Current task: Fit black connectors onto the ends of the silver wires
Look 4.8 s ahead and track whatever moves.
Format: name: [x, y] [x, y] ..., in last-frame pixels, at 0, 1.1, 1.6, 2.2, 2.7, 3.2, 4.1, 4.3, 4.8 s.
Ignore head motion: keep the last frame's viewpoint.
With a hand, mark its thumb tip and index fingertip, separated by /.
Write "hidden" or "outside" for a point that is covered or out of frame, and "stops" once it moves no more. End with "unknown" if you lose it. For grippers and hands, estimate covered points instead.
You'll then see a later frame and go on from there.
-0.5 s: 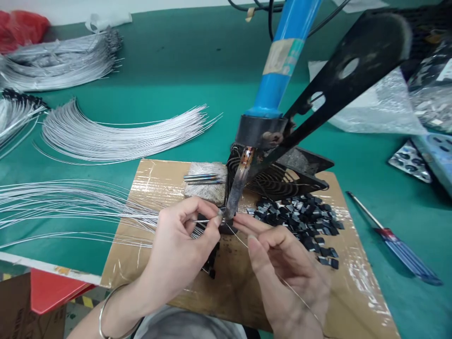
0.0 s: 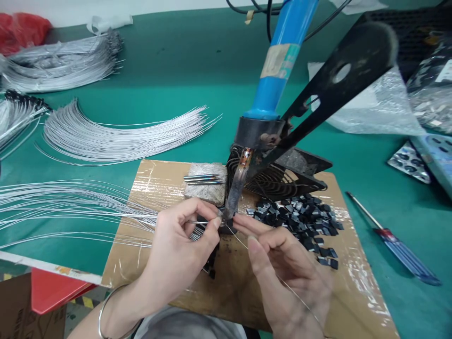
thin solder wire: [274, 273] [272, 274] [272, 274] [272, 275] [271, 278] [269, 278] stops
right hand: [249, 233]/[254, 258] [243, 237]/[248, 257] [243, 234]/[248, 255] [241, 236]/[247, 256] [239, 238]/[245, 254] [240, 240]/[244, 258] [236, 239]/[241, 254] stops

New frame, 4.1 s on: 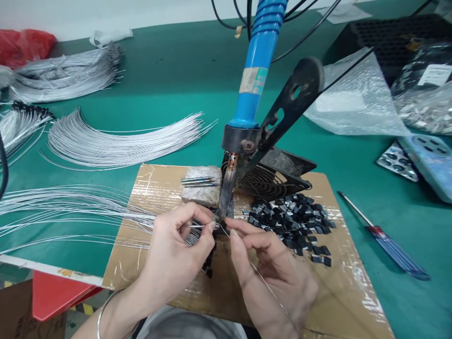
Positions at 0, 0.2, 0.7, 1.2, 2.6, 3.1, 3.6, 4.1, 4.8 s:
thin solder wire: [260, 276] [259, 276] [259, 276] [259, 277] [337, 274] [313, 288] [281, 307] [250, 291] [255, 294]
few silver wires: hidden hidden hidden hidden hidden [120, 156] [95, 208] [118, 232] [117, 234]
left hand: [212, 223]/[214, 233] [210, 224]/[215, 235] [211, 223]/[215, 233] [211, 226]/[215, 235] [144, 157]/[150, 158] [133, 152]/[136, 155] [127, 227]/[118, 233] [144, 244]/[139, 251] [141, 243]/[136, 253]
right hand: [231, 237]/[235, 252] [231, 239]/[234, 252] [230, 239]/[233, 251] [232, 238]/[233, 251] [352, 260]/[313, 255] unknown

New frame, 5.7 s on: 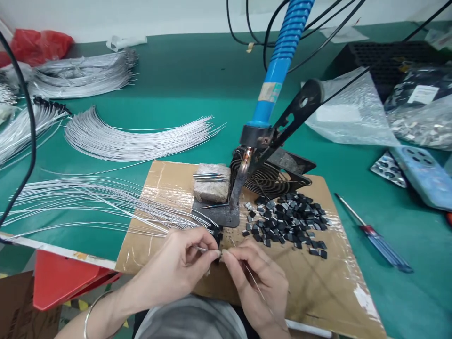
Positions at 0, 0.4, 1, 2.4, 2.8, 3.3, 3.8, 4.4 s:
thin solder wire: [254, 281] [313, 274] [261, 272] [265, 266] [267, 268] [266, 269] [263, 268] [263, 267]
few silver wires: [131, 215] [131, 212] [126, 224] [126, 226] [127, 226] [124, 229] stops
left hand: [219, 253]/[215, 261] [213, 238]/[207, 246] [215, 243]/[211, 251] [216, 243]/[212, 256] [216, 244]/[212, 256] [219, 243]/[215, 256] [219, 239]/[215, 248] [218, 241]/[216, 254]
right hand: [231, 256]/[224, 266] [350, 267]/[297, 277] [224, 247]/[217, 244] [232, 247]/[224, 250] [233, 246]/[226, 249] [233, 244]/[225, 249] [229, 247]/[223, 242] [228, 246]/[225, 245]

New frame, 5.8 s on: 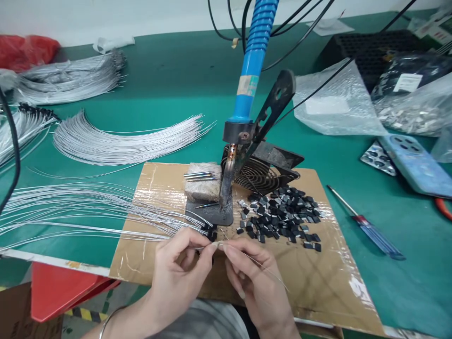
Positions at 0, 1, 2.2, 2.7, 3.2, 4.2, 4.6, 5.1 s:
thin solder wire: [260, 266] [268, 270] [264, 264] [271, 273] [263, 277] [261, 251] stops
few silver wires: [109, 233] [111, 233] [115, 228] [115, 228] [117, 227] [124, 207] stops
small black connector: [239, 231] [241, 231] [220, 241] [222, 241] [222, 233] [221, 210] stops
left hand: [209, 244]/[209, 256] [208, 238]/[209, 244] [214, 240]/[211, 248] [215, 240]/[212, 247] [214, 233]/[211, 240] [216, 210]/[214, 215] stops
right hand: [227, 246]/[220, 250] [241, 234]/[241, 229] [221, 243]/[219, 235] [241, 240]/[223, 226] [248, 246]/[247, 268] [235, 224]/[242, 239] [238, 222]/[244, 238] [238, 222]/[244, 239]

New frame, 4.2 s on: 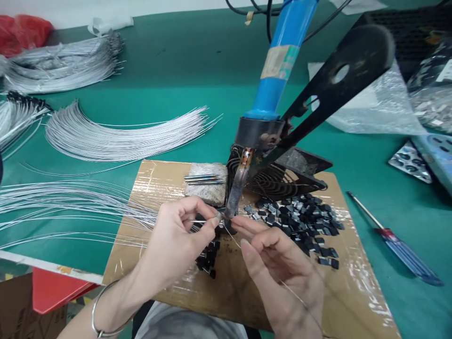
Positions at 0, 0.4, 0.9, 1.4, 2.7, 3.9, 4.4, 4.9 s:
few silver wires: [113, 217] [111, 214] [111, 214] [108, 216] [105, 217] stops

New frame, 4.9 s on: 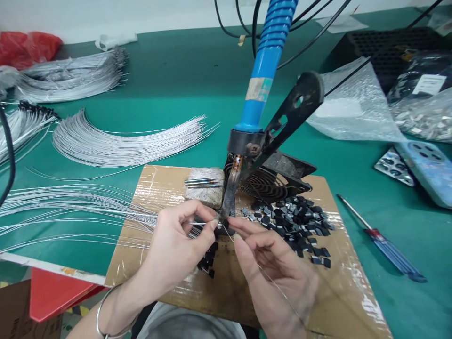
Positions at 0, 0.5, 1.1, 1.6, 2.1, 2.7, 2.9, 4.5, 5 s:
thin solder wire: [266, 274] [263, 274] [263, 274] [263, 274] [262, 274] [324, 263] [329, 270] hidden hidden
few silver wires: [112, 216] [110, 216] [111, 216] [110, 215] [108, 217] [101, 216] [100, 222] hidden hidden
small black connector: [225, 224] [225, 225] [225, 226] [225, 226] [224, 227] [215, 230] [209, 230] hidden hidden
few silver wires: hidden hidden hidden hidden hidden hidden hidden [140, 167] [130, 146]
left hand: [217, 223]/[216, 229] [218, 224]/[217, 231] [217, 225]/[217, 231] [219, 225]/[217, 231] [217, 227]/[218, 233] [207, 228]/[206, 233] [199, 225]/[197, 233] [153, 166]/[156, 169] [133, 149]/[136, 150]
right hand: [234, 241]/[241, 255] [232, 238]/[237, 253] [231, 239]/[236, 251] [233, 241]/[237, 251] [232, 241]/[235, 249] [353, 248]/[303, 239] [357, 255]/[299, 240] unknown

